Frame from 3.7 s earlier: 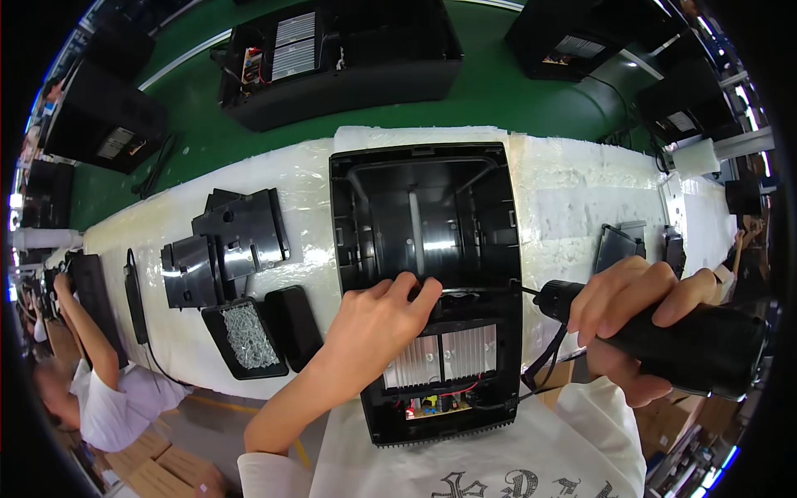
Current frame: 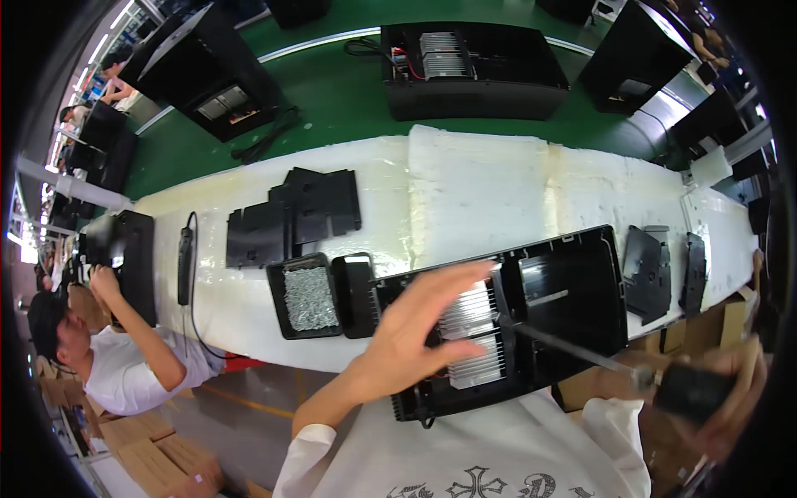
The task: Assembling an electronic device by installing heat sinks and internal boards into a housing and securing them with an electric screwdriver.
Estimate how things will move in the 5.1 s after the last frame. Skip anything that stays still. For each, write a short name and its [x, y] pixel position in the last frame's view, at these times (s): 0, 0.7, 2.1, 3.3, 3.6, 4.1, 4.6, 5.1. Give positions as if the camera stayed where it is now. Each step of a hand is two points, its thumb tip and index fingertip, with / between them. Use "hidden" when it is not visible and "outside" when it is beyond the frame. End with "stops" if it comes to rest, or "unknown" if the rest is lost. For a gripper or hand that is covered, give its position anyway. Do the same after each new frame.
black device housing with heat sinks: [501, 324] [503, 316] [507, 315] [525, 245] stops
black electric screwdriver: hidden [650, 237] [642, 196] [670, 385] [668, 409] [665, 433] [672, 447] [605, 419]
left hand: [486, 351]/[493, 292] [515, 367]/[533, 320] [548, 397]/[572, 342] [315, 290]/[309, 287] [355, 300]/[350, 300] [465, 352]/[465, 349] [512, 394]/[521, 349] [520, 380]/[504, 367]

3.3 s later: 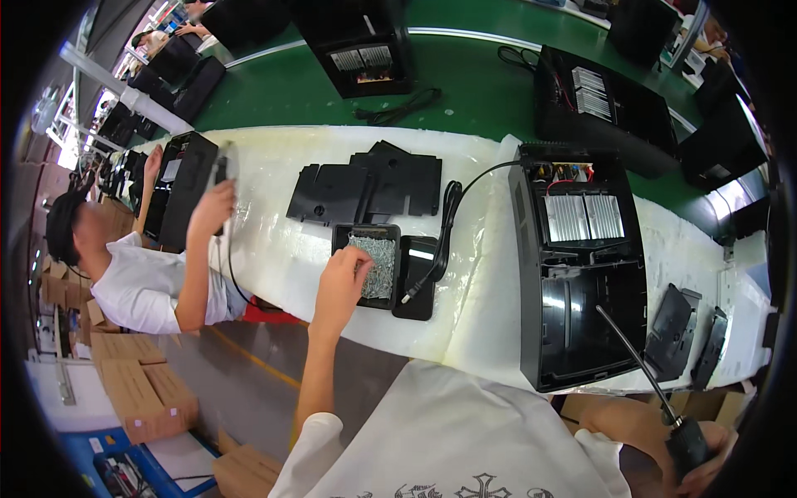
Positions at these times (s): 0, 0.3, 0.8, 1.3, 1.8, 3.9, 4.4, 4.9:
black electric screwdriver: [681, 421] [671, 447] [663, 471] [661, 491] [633, 431] hidden [670, 463] [683, 452]
left hand: [369, 266]/[364, 262] [417, 282]/[413, 280] [525, 347]/[522, 346] [543, 404]/[562, 361] [548, 394]/[540, 376] [417, 283]/[419, 277] [542, 367]/[543, 358] [563, 382]/[578, 350]

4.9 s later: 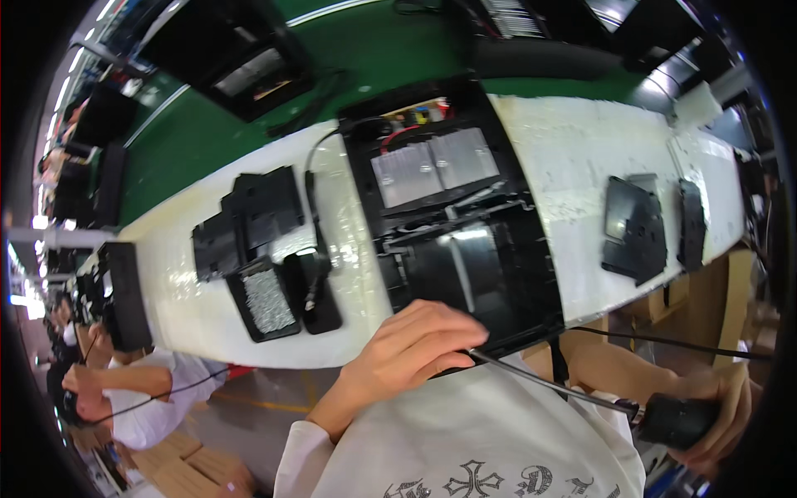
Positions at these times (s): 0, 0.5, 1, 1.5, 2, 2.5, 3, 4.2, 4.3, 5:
black device housing with heat sinks: [451, 218] [443, 218] [451, 216] [446, 216] [450, 215] [454, 207] outside outside stops
black device housing with heat sinks: [542, 35] [542, 35] [542, 35] [542, 35] [542, 35] [542, 35] [542, 35] [631, 30] [701, 39] [404, 259]
black electric screwdriver: [676, 408] [683, 413] [658, 403] [650, 391] [652, 389] [753, 301] [589, 192] [583, 197] stops
left hand: [468, 365]/[470, 326] [485, 363]/[490, 325] [493, 362]/[493, 326] [490, 361]/[490, 328] [496, 358]/[491, 328] [523, 335]/[509, 316] outside [408, 97]/[401, 106] [421, 99]/[456, 119] [329, 257]/[349, 247]

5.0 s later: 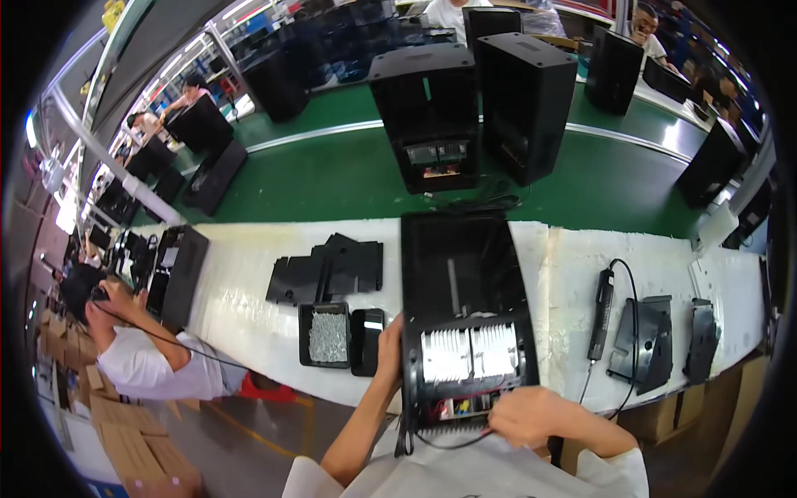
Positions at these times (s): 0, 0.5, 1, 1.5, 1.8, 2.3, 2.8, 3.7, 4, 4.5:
black device housing with heat sinks: [466, 321] [458, 307] [455, 366] [478, 297] [474, 299] [469, 300] [475, 304] [481, 300] [470, 300] [474, 299]
black plastic divider plate: [293, 280] [293, 280] [293, 280] [293, 280] [293, 280] [293, 280] [293, 280] [313, 280] [313, 281] [290, 262]
left hand: [396, 320]/[412, 318] [409, 421]/[412, 402] [551, 348]/[591, 374] [524, 387]/[522, 372] [526, 383]/[519, 375] [529, 385]/[520, 376] [530, 385]/[521, 379] [294, 289]/[278, 284] [296, 294]/[279, 278] [261, 270]/[249, 260]
right hand: [500, 426]/[501, 420] [506, 397]/[506, 394] [564, 357]/[562, 354] [546, 365]/[549, 358] [541, 368]/[543, 358] [544, 372]/[544, 363] [551, 369]/[558, 367] [594, 359]/[566, 385] [519, 371]/[508, 389] [511, 372]/[503, 381]

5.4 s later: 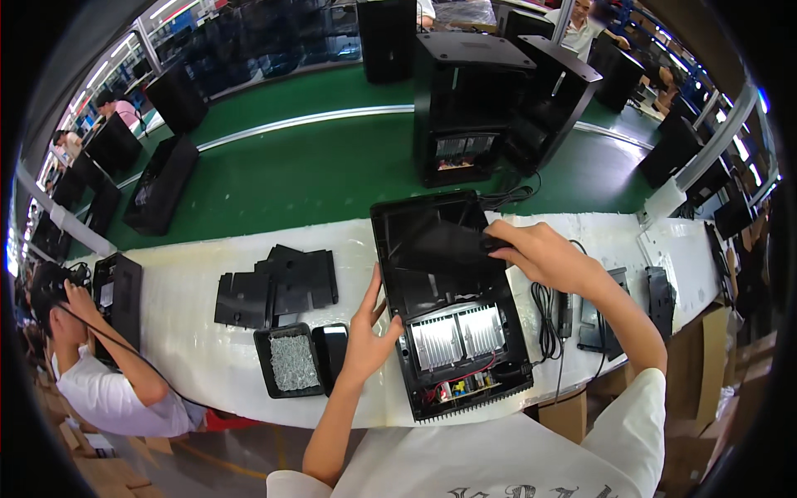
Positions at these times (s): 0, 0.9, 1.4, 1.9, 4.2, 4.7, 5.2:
black electric screwdriver: [565, 311] [565, 311] [565, 311] [565, 311] hidden hidden [652, 443]
black plastic divider plate: [446, 259] [442, 283] [442, 280] [453, 288] stops
left hand: [397, 320]/[376, 266] [401, 314]/[380, 258] [397, 318]/[382, 260] [391, 311]/[383, 259] [423, 402]/[434, 392] [435, 406]/[438, 396] [452, 414]/[468, 390]
right hand: [498, 255]/[493, 235] [495, 278]/[474, 267] [503, 279]/[481, 266] [538, 251]/[532, 228] unknown

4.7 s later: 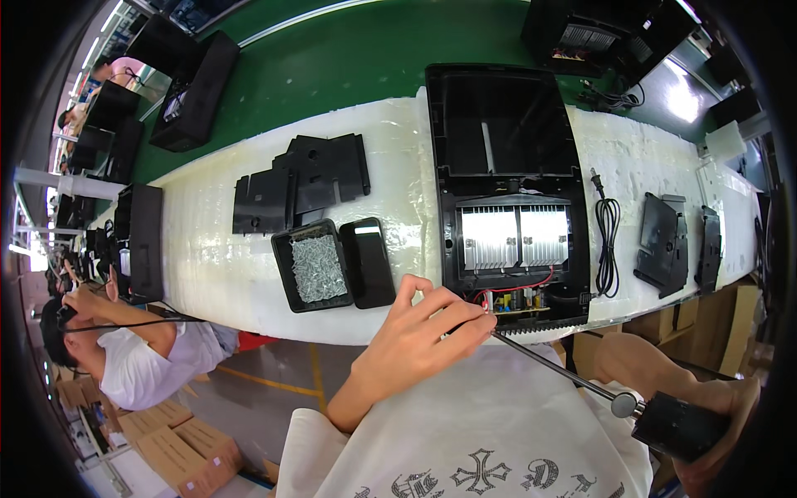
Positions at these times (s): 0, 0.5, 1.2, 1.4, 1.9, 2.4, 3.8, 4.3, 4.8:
black electric screwdriver: hidden [693, 421] [662, 393] [664, 392] [658, 387] [664, 382] hidden hidden [632, 423]
left hand: [479, 330]/[484, 318] [498, 342]/[521, 313] [307, 285]/[303, 282] [302, 280]/[300, 280] [292, 269]/[292, 275] [321, 263]/[322, 267] [452, 299]/[457, 302] [450, 281]/[455, 291] [453, 322]/[446, 246]

